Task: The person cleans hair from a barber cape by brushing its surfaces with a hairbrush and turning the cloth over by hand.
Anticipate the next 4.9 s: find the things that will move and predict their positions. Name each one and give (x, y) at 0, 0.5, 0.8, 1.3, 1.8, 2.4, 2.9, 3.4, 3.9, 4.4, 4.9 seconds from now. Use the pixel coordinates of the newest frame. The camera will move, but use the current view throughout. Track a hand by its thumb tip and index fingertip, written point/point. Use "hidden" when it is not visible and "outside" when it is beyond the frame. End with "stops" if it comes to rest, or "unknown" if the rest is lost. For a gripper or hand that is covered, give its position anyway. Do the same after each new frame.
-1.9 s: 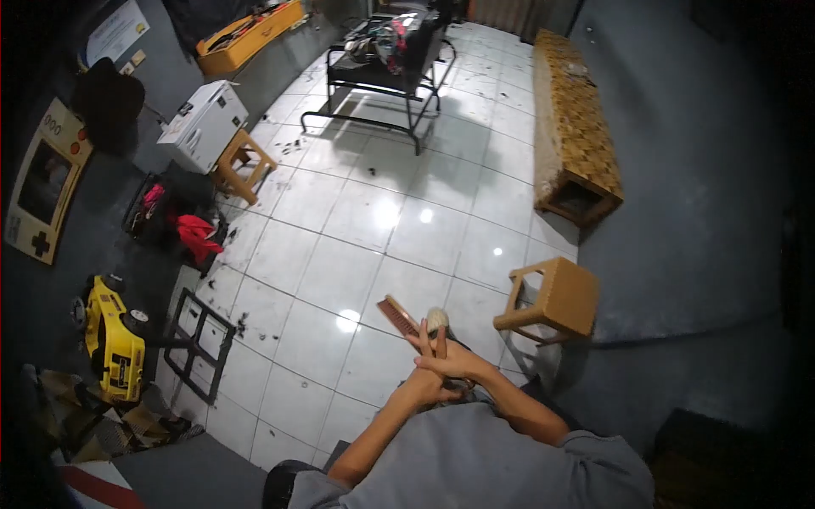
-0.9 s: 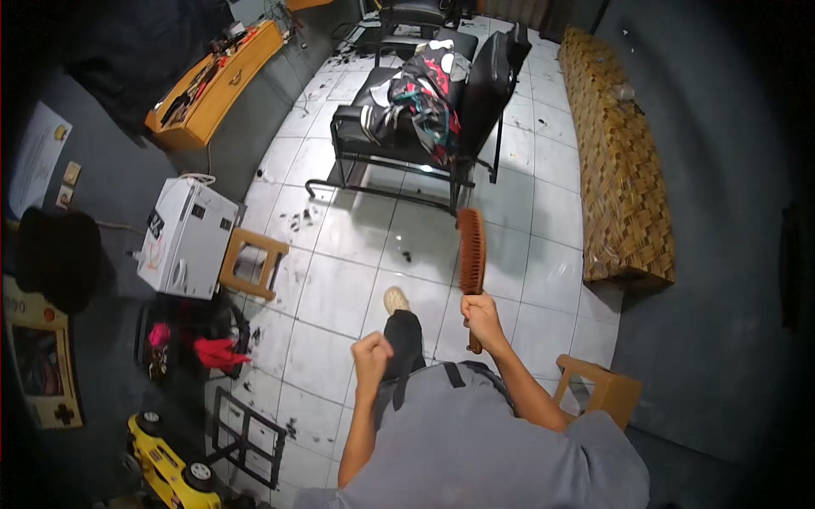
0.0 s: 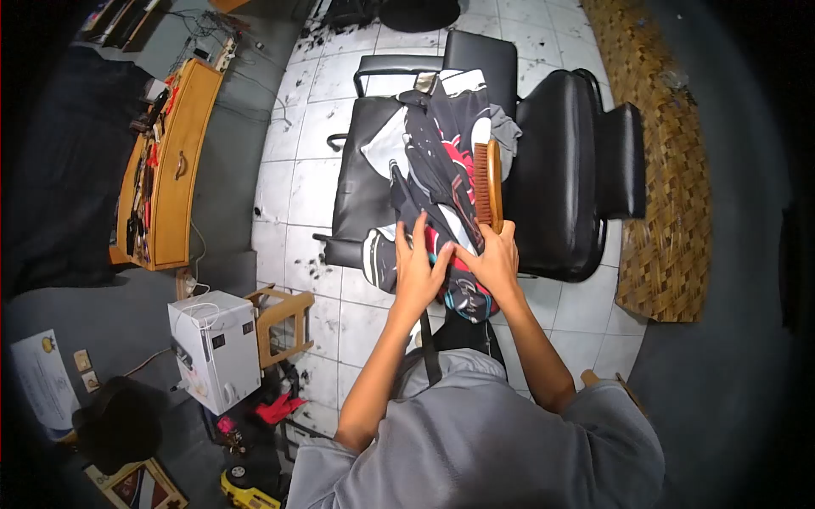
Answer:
wooden hairbrush: (489, 197) (438, 211) (405, 317) (438, 457) (497, 490) outside outside outside outside outside (453, 496)
black, red and white patterned barber cape: (433, 185) (427, 193) (390, 272) (410, 375) (470, 451) (480, 492) (498, 490) (468, 504) (451, 491) (441, 500) outside
left hand: (447, 246)/(419, 218) (424, 238)/(411, 226) (386, 339)/(382, 327) (403, 456)/(400, 444) (463, 491)/(460, 483) outside outside outside outside outside outside
right hand: (462, 246)/(482, 224) (439, 264)/(442, 245) (402, 369)/(405, 350) (429, 481)/(432, 466) outside/(488, 499) outside outside outside outside outside (461, 502)/(464, 494)

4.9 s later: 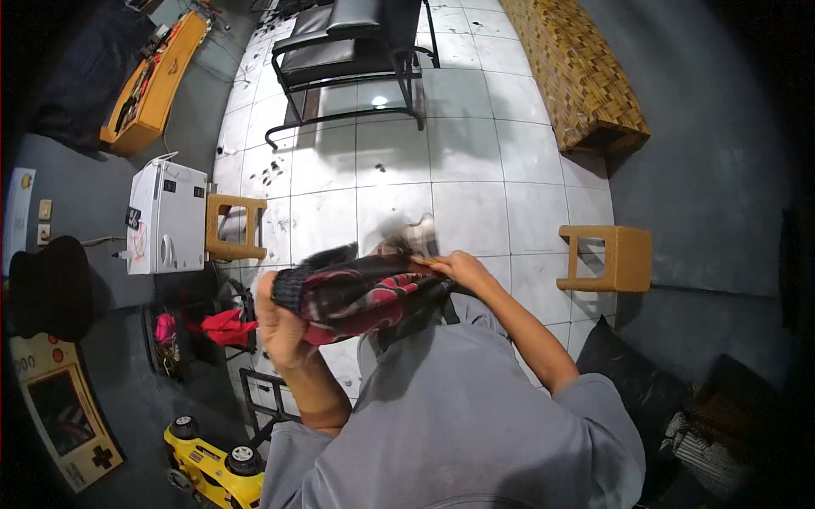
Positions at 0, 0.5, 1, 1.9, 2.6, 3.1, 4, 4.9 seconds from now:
wooden hairbrush: (418, 261) (405, 200) (428, 220) (404, 211) (412, 222) (517, 306) (638, 294) (588, 292)
black, red and white patterned barber cape: (363, 293) (397, 271) (301, 260) (276, 279) (297, 288) (544, 320) (593, 345) (609, 369)
left hand: (284, 315)/(283, 270) (392, 248)/(394, 210) (298, 261)/(272, 204) (319, 293)/(319, 251) (367, 302)/(372, 259) (546, 337)/(554, 304) (616, 350)/(614, 326) (620, 346)/(622, 305)
right hand: (434, 268)/(436, 261) (431, 257)/(414, 270) (448, 240)/(455, 254) (393, 273)/(371, 287) (434, 278)/(418, 312) (525, 313)/(528, 326) (629, 338)/(607, 352) (589, 336)/(574, 332)

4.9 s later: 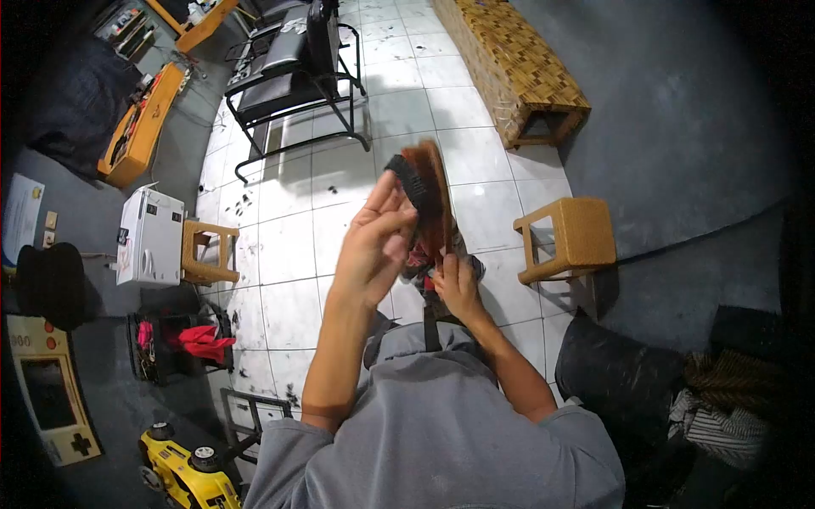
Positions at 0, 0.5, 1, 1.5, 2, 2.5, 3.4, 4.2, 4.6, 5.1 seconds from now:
wooden hairbrush: (433, 210) (474, 201) (479, 197) (485, 192) (491, 186) (462, 276) (488, 192) (495, 169) (442, 273) (468, 242)
black, red and white patterned barber cape: (418, 255) (401, 241) (362, 232) (383, 231) (416, 221) (394, 224) (396, 215) (423, 222) (389, 229) (422, 216)
left hand: (401, 212)/(397, 172) (397, 229)/(365, 166) (330, 206)/(260, 140) (383, 189)/(321, 133) (401, 199)/(317, 146) (348, 192)/(279, 140) (372, 211)/(261, 154) (395, 232)/(310, 144) (297, 261)/(217, 195) (372, 249)/(267, 177)
right hand: (447, 257)/(440, 262) (487, 239)/(476, 261) (469, 299)/(477, 308) (426, 284)/(424, 277) (498, 232)/(482, 254) (473, 294)/(476, 299) (499, 233)/(489, 256) (476, 236)/(463, 237) (454, 292)/(455, 292) (436, 268)/(440, 249)

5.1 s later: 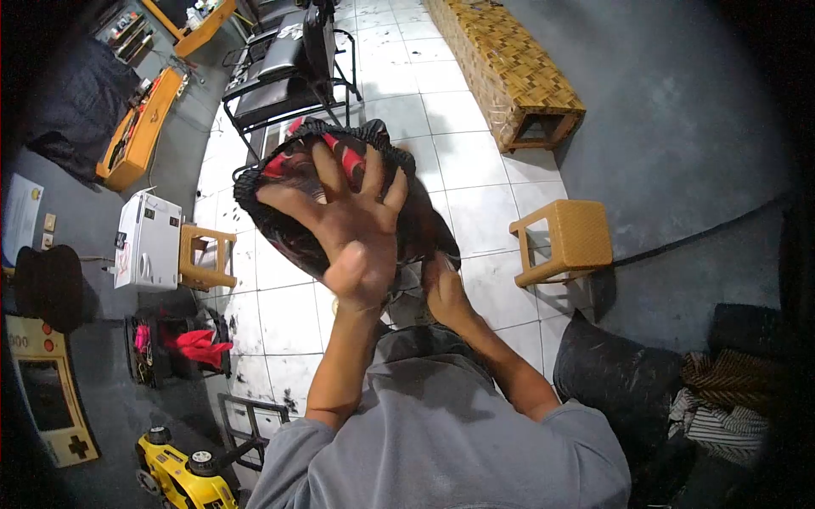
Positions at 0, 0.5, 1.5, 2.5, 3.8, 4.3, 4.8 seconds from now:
wooden hairbrush: (461, 243) (506, 181) (413, 270) (462, 295) (406, 280) (386, 180) (427, 301)
black, red and white patterned barber cape: (407, 210) (410, 211) (365, 230) (357, 235) (367, 227) (342, 220) (272, 305)
left hand: (358, 241)/(259, 175) (358, 261)/(259, 187) (359, 200)/(263, 145) (316, 234)/(244, 152) (346, 225)/(300, 148) (295, 255)/(298, 192) (185, 300)/(188, 285)
right hand: (429, 268)/(433, 249) (486, 245)/(467, 256) (432, 288)/(436, 288) (468, 305)/(470, 310) (418, 297)/(419, 292) (395, 254)/(393, 257) (438, 313)/(445, 318)

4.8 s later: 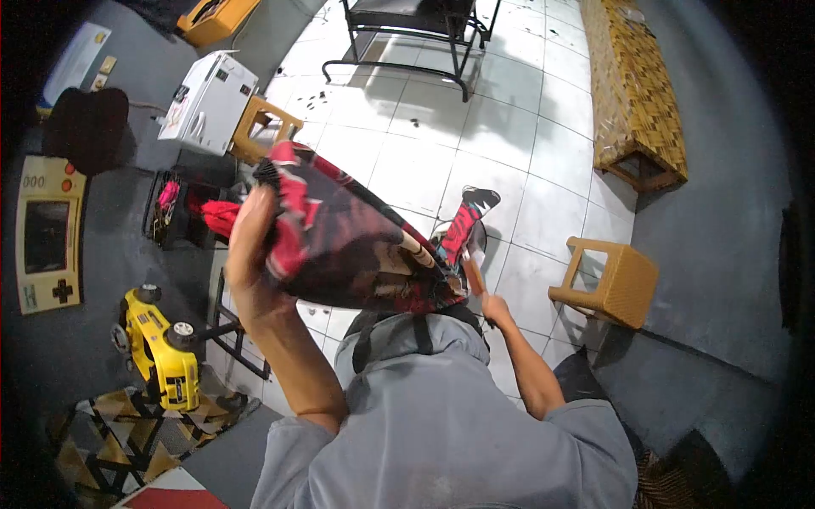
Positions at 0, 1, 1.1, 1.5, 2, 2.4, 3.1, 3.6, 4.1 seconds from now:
wooden hairbrush: (474, 276) (311, 175) (265, 199) (413, 292) (295, 260) (377, 227) (395, 235) (397, 287) (301, 237)
black, red and white patterned barber cape: (357, 248) (211, 300) (193, 302) (155, 306) (186, 296) (226, 288) (225, 322) (190, 303) (192, 301)
left hand: (248, 205)/(255, 182) (177, 256)/(200, 246) (170, 269)/(184, 253) (106, 288)/(109, 262) (132, 246)/(145, 224) (155, 258)/(169, 264) (161, 293)/(176, 287) (110, 272)/(127, 239) (155, 255)/(173, 226)
right hand: (479, 293)/(482, 300) (336, 225)/(334, 252) (294, 256)/(291, 266) (427, 301)/(439, 306) (306, 290)/(318, 289) (390, 271)/(384, 287) (412, 270)/(415, 285) (410, 304)/(423, 307) (314, 299)/(312, 303)

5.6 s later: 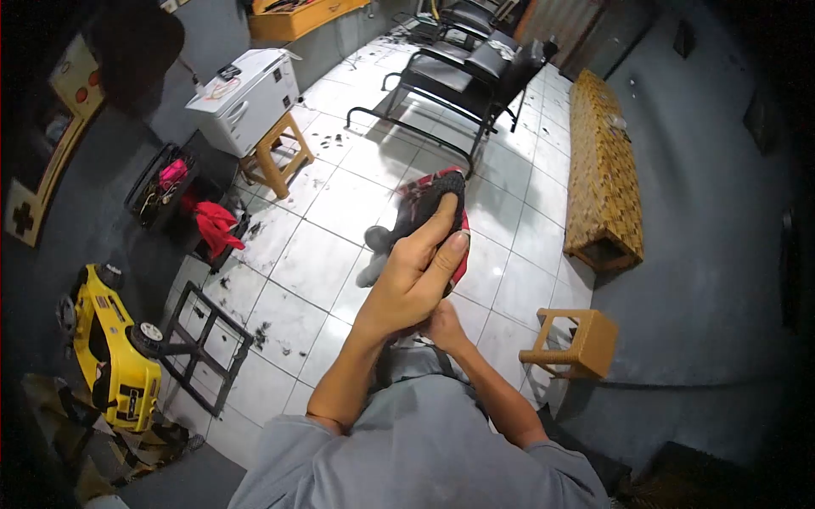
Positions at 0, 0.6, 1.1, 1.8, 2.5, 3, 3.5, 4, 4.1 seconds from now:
wooden hairbrush: hidden (416, 231) (377, 309) (388, 326) (386, 326) (352, 289) (408, 191) (396, 306) (405, 237)
black, red and white patterned barber cape: (420, 216) (290, 277) (244, 313) (249, 288) (240, 305) (256, 296) (285, 291) (267, 278) (292, 274)
left hand: (461, 239)/(453, 195) (374, 269)/(352, 209) (255, 265)/(251, 216) (208, 238)/(195, 156) (189, 250)/(166, 152) (224, 251)/(222, 141) (204, 229)/(234, 143) (108, 242)/(169, 130) (153, 233)/(211, 123)
right hand: (427, 299)/(415, 298) (417, 291)/(398, 312) (383, 313)/(393, 325) (400, 327)/(416, 329) (400, 329)/(416, 337) (360, 310)/(359, 303) (409, 256)/(392, 274) (406, 316)/(413, 322) (420, 274)/(415, 293)

